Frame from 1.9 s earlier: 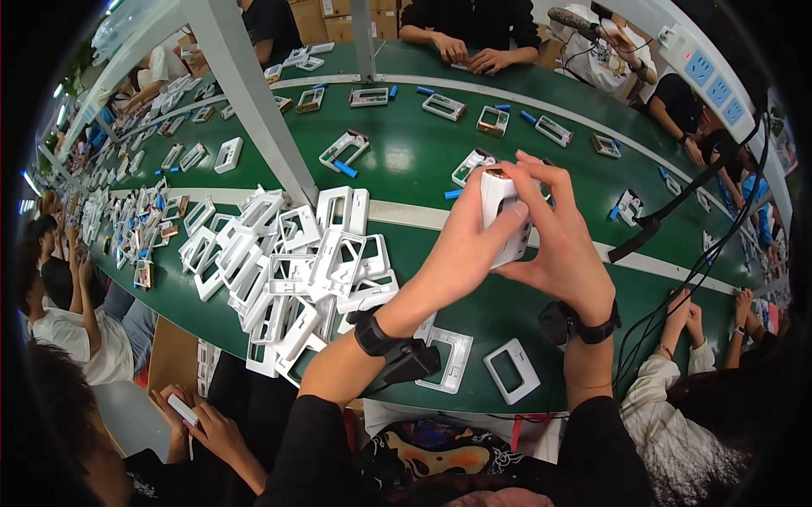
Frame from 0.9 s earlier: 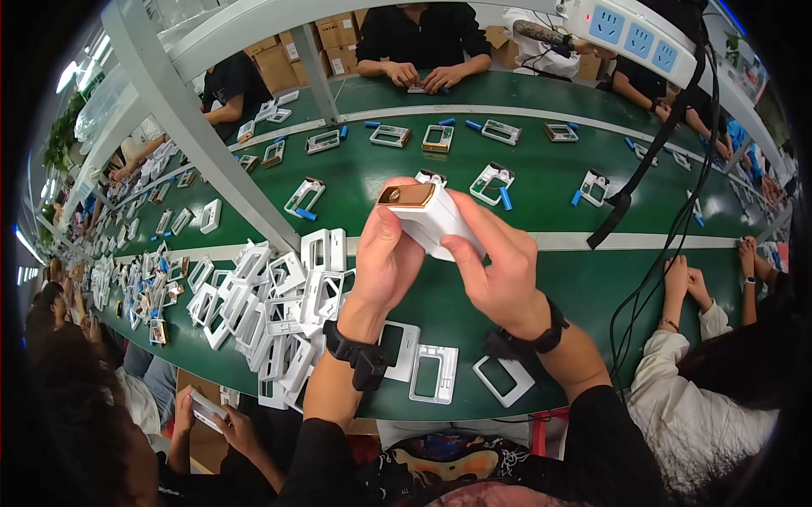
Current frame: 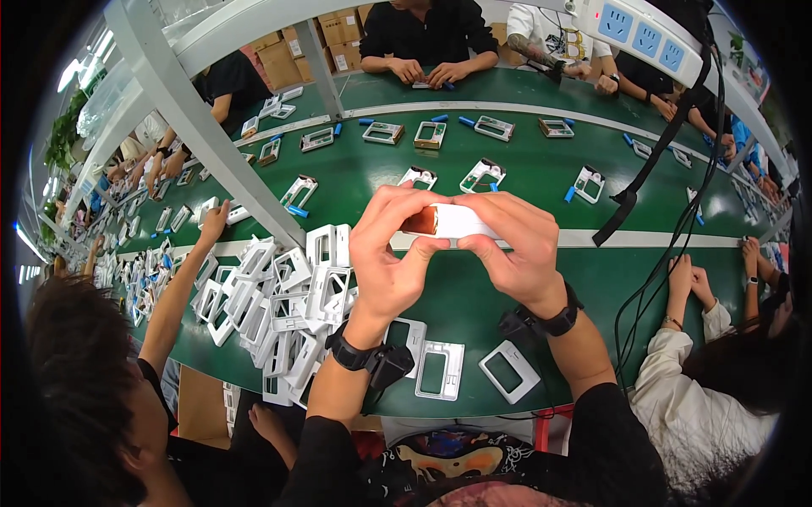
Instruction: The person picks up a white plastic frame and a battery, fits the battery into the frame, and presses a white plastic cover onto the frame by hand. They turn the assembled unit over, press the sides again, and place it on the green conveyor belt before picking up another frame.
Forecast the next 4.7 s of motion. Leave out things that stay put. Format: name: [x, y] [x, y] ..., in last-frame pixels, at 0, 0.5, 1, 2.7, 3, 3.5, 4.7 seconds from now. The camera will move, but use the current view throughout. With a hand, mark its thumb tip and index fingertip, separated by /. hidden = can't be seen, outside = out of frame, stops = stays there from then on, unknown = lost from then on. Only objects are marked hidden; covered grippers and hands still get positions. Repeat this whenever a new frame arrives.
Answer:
white assembled unit with copper top: [450, 222] [444, 201] [457, 221] [438, 189] [398, 184] stops
white plastic cover: [510, 371] [510, 371] [510, 371] [510, 371] [510, 371] [510, 348] [374, 188]
white frame with circuit board and copper top: [589, 184] [589, 184] [589, 184] [589, 184] [589, 184] [589, 184] [526, 181]
left hand: [449, 229]/[439, 196] [413, 188]/[418, 167] [434, 211]/[433, 190] [372, 181]/[377, 172] [376, 185]/[380, 175] [386, 179]/[391, 170] [394, 215]/[363, 155]
right hand: [455, 237]/[459, 194] [475, 213]/[466, 171] [483, 201]/[472, 192] [487, 208]/[469, 188] [492, 205]/[480, 172] [512, 330]/[515, 306] [517, 205]/[530, 180]

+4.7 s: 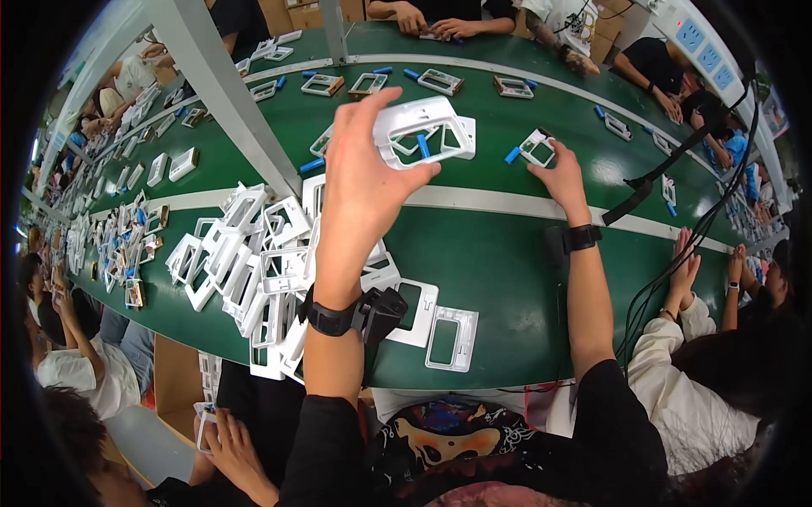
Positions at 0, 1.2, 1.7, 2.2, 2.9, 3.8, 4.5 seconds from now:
white plastic cover: [419, 133] [442, 158] [467, 236] [498, 234] [498, 234] hidden [466, 234]
white frame with circuit board and copper top: [538, 148] [520, 138] [503, 161] [468, 221] [507, 230] [514, 225] [541, 152]
blue cylindrical battery: [513, 155] [503, 155] [507, 224] [470, 287] [501, 306] [516, 303] [530, 215]
left hand: [425, 167]/[398, 94] [440, 188]/[419, 128] [450, 235]/[454, 193] [462, 159]/[462, 133] [488, 153]/[495, 145] [526, 216]/[513, 144] [442, 261]/[456, 207]
right hand: [527, 170]/[541, 148] [520, 157]/[549, 112] [518, 203]/[571, 99] [491, 267]/[507, 149] [521, 319]/[517, 147] [543, 315]/[523, 141] [541, 207]/[563, 94]

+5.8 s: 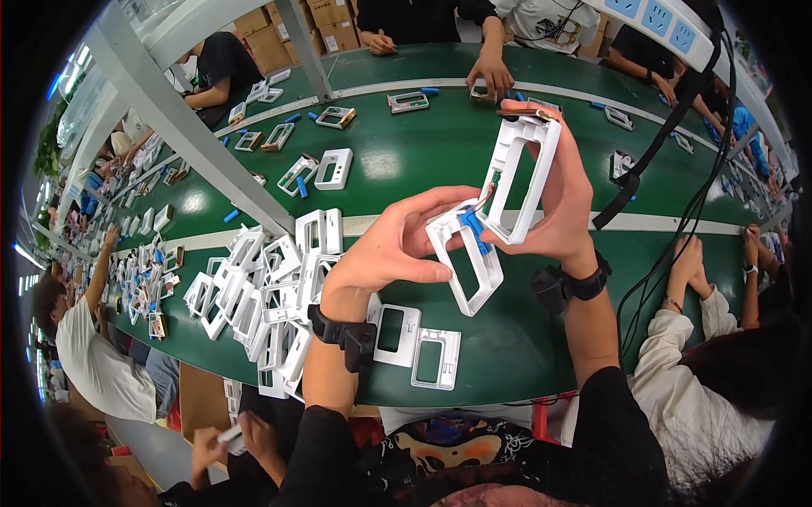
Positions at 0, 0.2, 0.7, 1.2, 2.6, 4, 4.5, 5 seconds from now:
white plastic cover: [464, 257] [461, 247] [488, 215] [477, 203] [497, 224] [461, 244] [455, 225] [446, 225]
white frame with circuit board and copper top: [520, 175] [532, 167] [524, 148] [530, 152] [545, 166] [496, 242] [490, 238] [483, 234]
blue cylindrical battery: [475, 229] [474, 220] [476, 196] [491, 222] [485, 204] [480, 231] [479, 201] [488, 216]
small round green sticker: hidden hidden hidden hidden hidden [506, 294] [497, 291] [487, 286]
left hand: [456, 284]/[475, 191] [450, 271]/[467, 183] [504, 248]/[468, 185] [496, 234]/[439, 178] [518, 254]/[483, 201] [461, 234]/[469, 172] [437, 202]/[466, 156] [455, 229]/[449, 161]
right hand: [480, 232]/[526, 101] [483, 225]/[539, 96] [483, 173]/[553, 104] [487, 183]/[557, 110] [526, 195]/[579, 121] [510, 281]/[481, 174] unknown

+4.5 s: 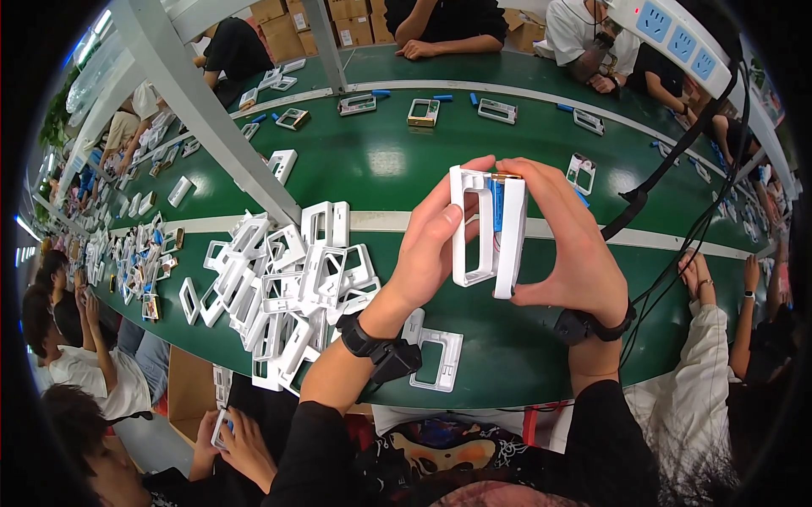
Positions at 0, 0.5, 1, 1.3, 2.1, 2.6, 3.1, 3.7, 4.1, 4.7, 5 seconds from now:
white plastic cover: [472, 227] [468, 225] [474, 228] [470, 225] [471, 229] [467, 231] [448, 220] [432, 218] [437, 240] [491, 183] [503, 182]
white frame with circuit board and copper top: [513, 243] [508, 237] [513, 239] [501, 237] [493, 231] [482, 232] [460, 220] [441, 214] [441, 237] [491, 183] [504, 182]
blue cylindrical battery: [497, 205] [504, 221] [500, 223] [492, 223] [488, 222] hidden hidden hidden hidden hidden hidden
small round green sticker: [508, 295] [500, 290] [497, 294] [487, 289] [471, 279] [472, 280] hidden hidden hidden hidden [486, 224]
left hand: [459, 203]/[486, 160] [471, 231]/[468, 163] [494, 252]/[472, 163] [495, 259]/[468, 160] [453, 195]/[479, 173] [460, 199]/[469, 153] [463, 203]/[462, 172] [378, 182]/[417, 172] [384, 224]/[428, 202] [471, 202]/[474, 190] [491, 234]/[484, 196]

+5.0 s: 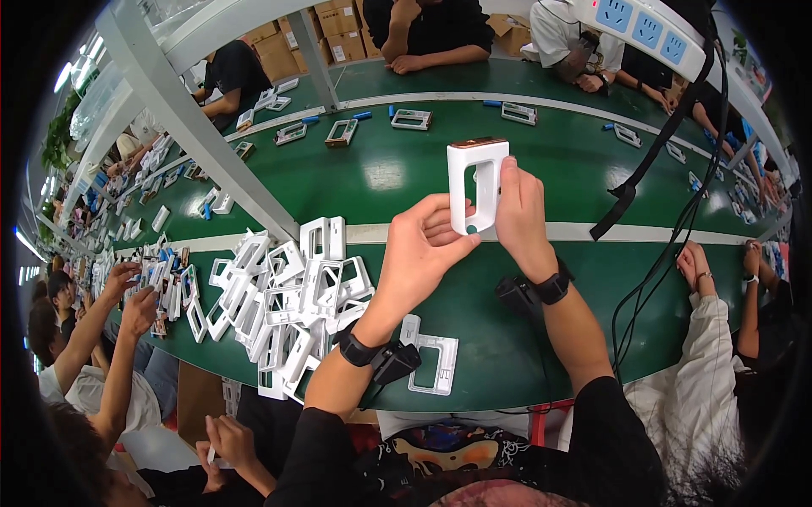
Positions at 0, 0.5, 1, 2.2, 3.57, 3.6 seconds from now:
white plastic cover: [477, 186] [502, 187] [495, 187] [520, 173] [357, 201] [357, 201]
white frame with circuit board and copper top: [477, 186] [502, 187] [496, 187] [520, 174] [357, 200] [357, 200]
left hand: [476, 238]/[468, 202] [482, 242]/[470, 191] [462, 235]/[467, 226] [148, 92]/[150, 101] [426, 405]/[410, 385] [434, 409]/[417, 385]
right hand: [507, 156]/[488, 186] [536, 167]/[505, 182] [510, 173]/[511, 184] [550, 146]/[532, 163] [455, 341]/[455, 311] [455, 341]/[456, 310]

